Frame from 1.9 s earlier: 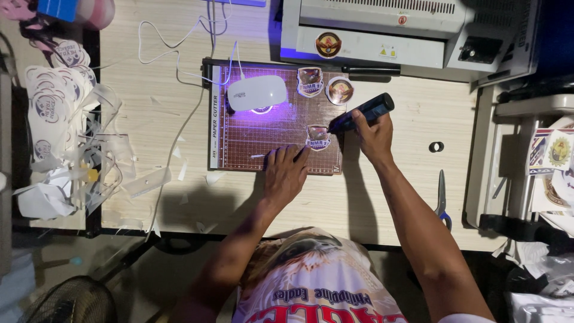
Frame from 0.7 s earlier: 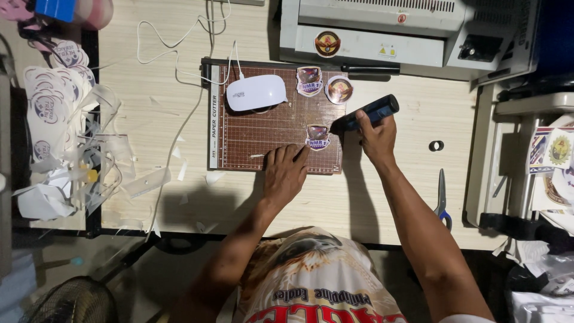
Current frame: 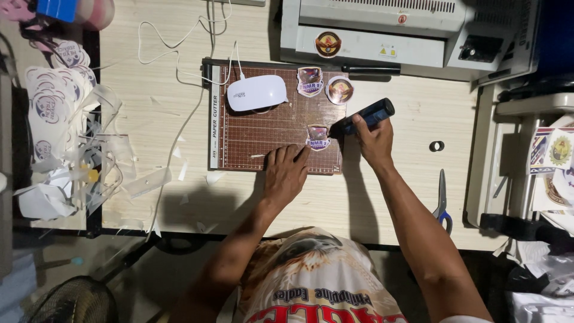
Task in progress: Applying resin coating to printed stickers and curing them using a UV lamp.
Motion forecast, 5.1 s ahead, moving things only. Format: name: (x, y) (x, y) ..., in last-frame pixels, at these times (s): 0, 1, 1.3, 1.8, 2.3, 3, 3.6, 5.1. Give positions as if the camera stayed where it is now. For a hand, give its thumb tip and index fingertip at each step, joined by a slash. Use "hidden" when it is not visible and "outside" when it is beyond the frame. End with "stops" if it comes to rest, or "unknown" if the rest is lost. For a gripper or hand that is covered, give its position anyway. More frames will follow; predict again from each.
dark resin bottle: (363, 118) (363, 118) (363, 119) (364, 121) (364, 124) (363, 124) (362, 125) (350, 128)
right hand: (355, 116)/(362, 120) (356, 117)/(361, 120) (354, 118)/(361, 123) (356, 119)/(363, 122) (356, 122)/(362, 127) (356, 123)/(362, 126) (354, 124)/(360, 127) (341, 129)/(349, 132)

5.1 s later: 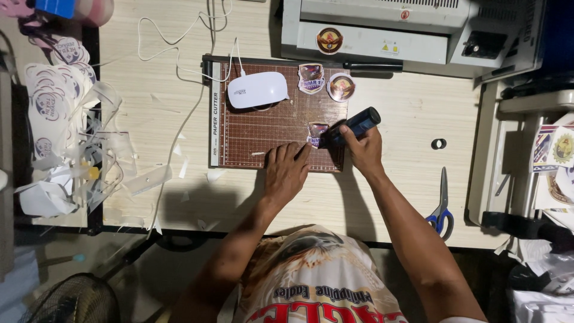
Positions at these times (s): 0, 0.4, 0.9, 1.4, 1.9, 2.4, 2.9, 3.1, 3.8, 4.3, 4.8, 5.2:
dark resin bottle: (352, 126) (350, 126) (345, 124) (346, 125) (343, 123) (349, 125) (341, 123) (341, 121) (341, 118) (341, 118) (343, 117) (345, 113)
right hand: (342, 127)/(350, 130) (340, 126)/(349, 130) (335, 124)/(344, 127) (337, 126)/(345, 128) (333, 124)/(341, 125) (339, 126)/(346, 129) (331, 123)/(340, 125) (331, 122)/(339, 124) (331, 117)/(340, 119) (331, 118)/(340, 120) (334, 117)/(342, 117) (335, 112)/(342, 112)

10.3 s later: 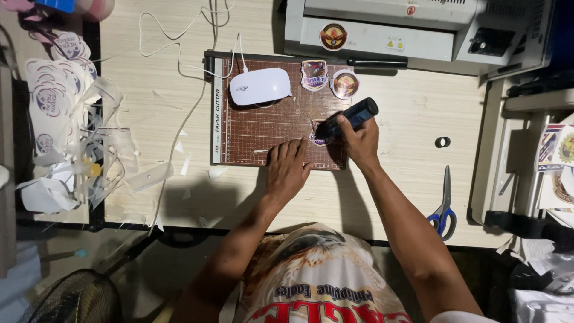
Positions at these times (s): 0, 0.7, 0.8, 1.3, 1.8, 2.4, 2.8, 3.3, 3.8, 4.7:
dark resin bottle: (349, 118) (351, 120) (351, 121) (356, 121) (353, 122) (362, 119) (367, 118) (366, 114) (365, 114) (358, 115)
right hand: (340, 117)/(347, 120) (341, 120)/(350, 123) (341, 121)/(350, 123) (347, 120)/(354, 124) (344, 122)/(353, 126) (352, 118)/(359, 123) (357, 116)/(364, 120) (357, 112)/(364, 117) (355, 113)/(362, 118) (349, 115)/(357, 119)

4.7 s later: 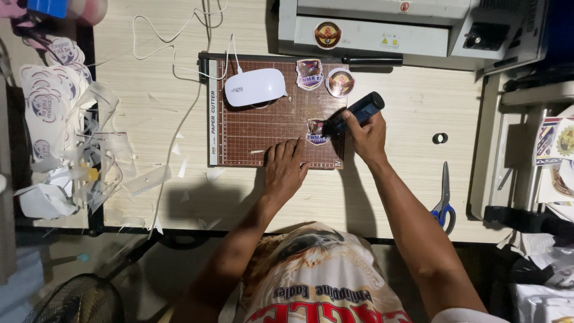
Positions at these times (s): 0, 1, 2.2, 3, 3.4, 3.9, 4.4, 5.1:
dark resin bottle: (355, 113) (347, 112) (358, 109) (358, 109) (357, 110) (348, 113) (353, 107) (342, 109)
right hand: (346, 113)/(354, 116) (338, 112)/(346, 115) (349, 108)/(356, 113) (348, 109)/(356, 113) (346, 110)/(355, 114) (338, 112)/(347, 113) (343, 106)/(351, 109) (333, 107)/(341, 107)

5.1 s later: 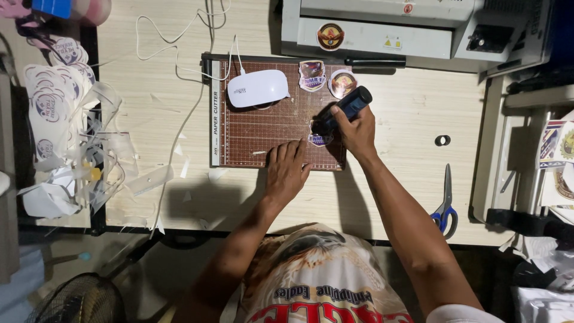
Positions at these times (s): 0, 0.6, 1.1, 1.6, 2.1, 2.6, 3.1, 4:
dark resin bottle: (343, 109) (344, 109) (348, 109) (345, 110) (352, 107) (356, 108) (359, 106) (364, 108)
right hand: (334, 108)/(343, 108) (334, 108)/(342, 110) (339, 108)/(347, 110) (335, 110)/(344, 110) (341, 106)/(351, 110) (347, 106)/(355, 110) (350, 105)/(357, 110) (355, 104)/(362, 110)

